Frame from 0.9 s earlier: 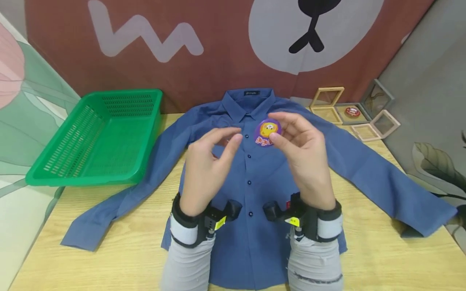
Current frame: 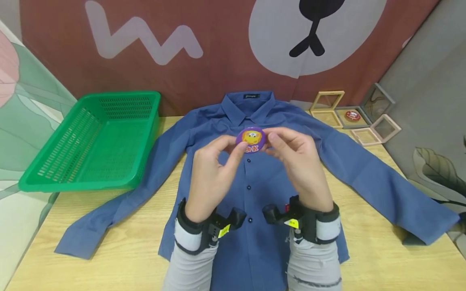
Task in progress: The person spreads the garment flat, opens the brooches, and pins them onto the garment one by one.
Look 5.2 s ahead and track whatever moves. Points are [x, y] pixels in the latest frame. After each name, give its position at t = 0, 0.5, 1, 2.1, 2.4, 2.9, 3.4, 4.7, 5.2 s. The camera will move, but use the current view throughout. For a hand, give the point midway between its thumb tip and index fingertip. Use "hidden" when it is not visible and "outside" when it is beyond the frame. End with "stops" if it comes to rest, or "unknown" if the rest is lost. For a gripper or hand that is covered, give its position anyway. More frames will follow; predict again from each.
purple and yellow round brooch: [251, 140] [251, 137] [243, 135] [237, 133] [237, 131] [238, 131] [234, 138] [231, 142] [234, 135]
left hand: [248, 145] [248, 142] [246, 139] [237, 141] [234, 139] [234, 140] [231, 129] [230, 135] [225, 132]
right hand: [266, 134] [261, 134] [252, 136] [247, 138] [256, 132] [244, 142] [240, 147] [229, 154] [241, 142]

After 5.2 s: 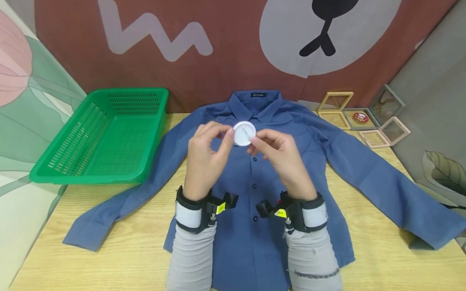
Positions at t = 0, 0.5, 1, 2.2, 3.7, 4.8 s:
purple and yellow round brooch: [244, 133] [237, 145] [240, 139] [249, 139] [250, 138] [240, 136]
left hand: [236, 130] [236, 134] [235, 131] [245, 137] [250, 135] [244, 136]

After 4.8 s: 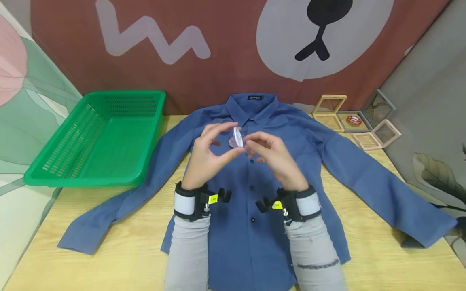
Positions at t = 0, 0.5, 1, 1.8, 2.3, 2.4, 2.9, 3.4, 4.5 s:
purple and yellow round brooch: [238, 137] [230, 142] [230, 147] [229, 151] [229, 151] [229, 151] [231, 152] stops
left hand: [242, 138] [234, 140] [234, 148] [233, 149] [233, 149] [233, 149] [235, 150] stops
right hand: [246, 141] [241, 147] [240, 157] stops

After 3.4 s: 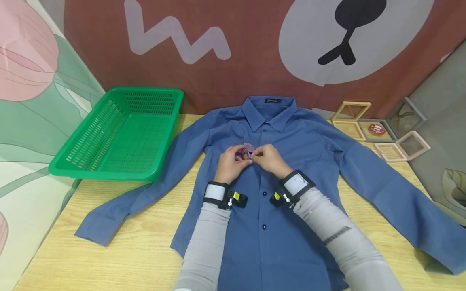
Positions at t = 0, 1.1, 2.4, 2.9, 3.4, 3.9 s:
right hand: [254, 157] [255, 157] [253, 158] [249, 152] [251, 153] [265, 153]

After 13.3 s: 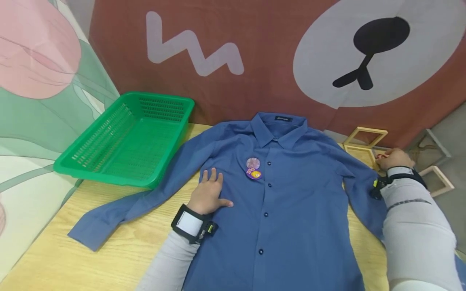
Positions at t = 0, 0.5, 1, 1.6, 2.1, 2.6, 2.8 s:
red round brooch: [381, 157] [391, 158] [403, 160] [392, 149] [360, 152] [342, 159] [331, 165]

